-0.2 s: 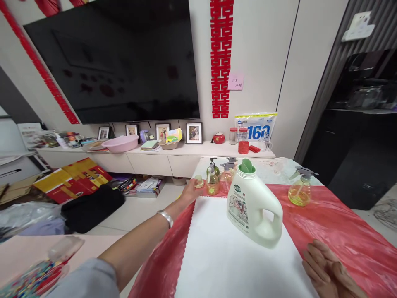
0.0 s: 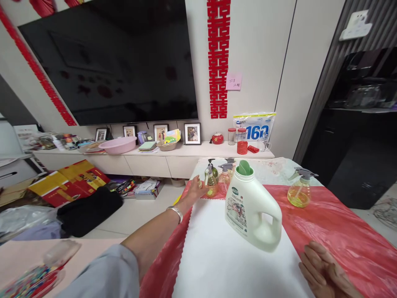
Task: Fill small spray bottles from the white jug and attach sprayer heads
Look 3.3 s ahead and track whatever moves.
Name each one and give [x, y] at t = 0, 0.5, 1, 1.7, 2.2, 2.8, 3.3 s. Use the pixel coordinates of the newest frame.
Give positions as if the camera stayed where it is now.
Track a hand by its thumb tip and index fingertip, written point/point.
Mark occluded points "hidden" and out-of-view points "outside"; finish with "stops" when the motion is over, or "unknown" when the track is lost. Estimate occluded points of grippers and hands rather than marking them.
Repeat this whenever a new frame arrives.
left hand: [210, 186]/[201, 175] [204, 198]/[200, 188] [192, 221]/[198, 210] [188, 268]/[200, 257] [186, 233]/[194, 228] [198, 202]/[196, 199] [196, 203]/[195, 203]
right hand: [326, 258]/[311, 248] [319, 257]/[305, 246] [306, 259]/[293, 245] [255, 278]/[244, 263] [258, 275]/[248, 261] [257, 270]/[247, 257] [257, 269]/[247, 257]

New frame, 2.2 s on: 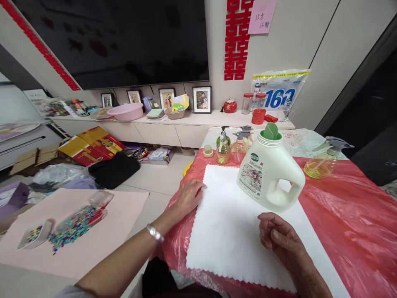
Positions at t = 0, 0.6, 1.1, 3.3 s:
left hand: [199, 192]/[206, 189] [209, 168]/[207, 166] [207, 169]/[206, 169] [196, 212]/[196, 231]
right hand: [272, 230]/[259, 219] [271, 226]/[259, 216] [271, 226]/[259, 215] [194, 229]/[200, 249]

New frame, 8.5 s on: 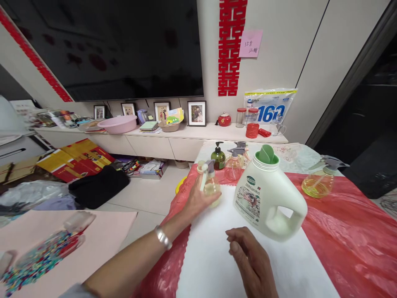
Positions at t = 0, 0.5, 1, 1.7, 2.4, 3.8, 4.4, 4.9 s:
yellow ribbed spray bottle: [211, 190] [204, 248] [201, 248] [202, 250] [203, 250] [204, 249] [209, 247] [208, 247]
grey and pale green sprayer head: [207, 169] [206, 237] [201, 243] [199, 245] [203, 244] [210, 239] [221, 165] [205, 203]
left hand: [219, 200]/[211, 184] [222, 256]/[213, 224] [220, 247]/[218, 226] [221, 254]/[219, 236] [223, 256]/[217, 232] [225, 261]/[217, 228] [221, 264]/[211, 225] [222, 266]/[211, 224]
right hand: [233, 242]/[227, 237] [214, 253]/[216, 236] [205, 241]/[208, 227] [203, 245]/[203, 226] [201, 246]/[204, 225] [205, 243]/[203, 224] [218, 178]/[219, 169] [209, 203]/[213, 200]

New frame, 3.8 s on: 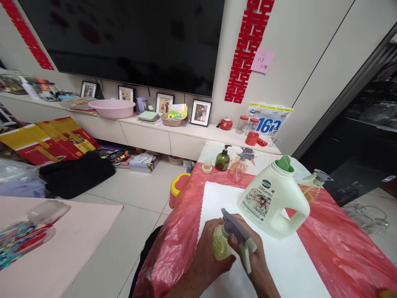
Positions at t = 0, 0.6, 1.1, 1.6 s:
grey and pale green sprayer head: [238, 231] [249, 168] [212, 201] [212, 201]
left hand: [235, 254]/[227, 224] [228, 257]/[220, 222] stops
right hand: [230, 235]/[224, 218] [244, 178]/[240, 170] [216, 202]/[219, 199] [311, 205]/[319, 197]

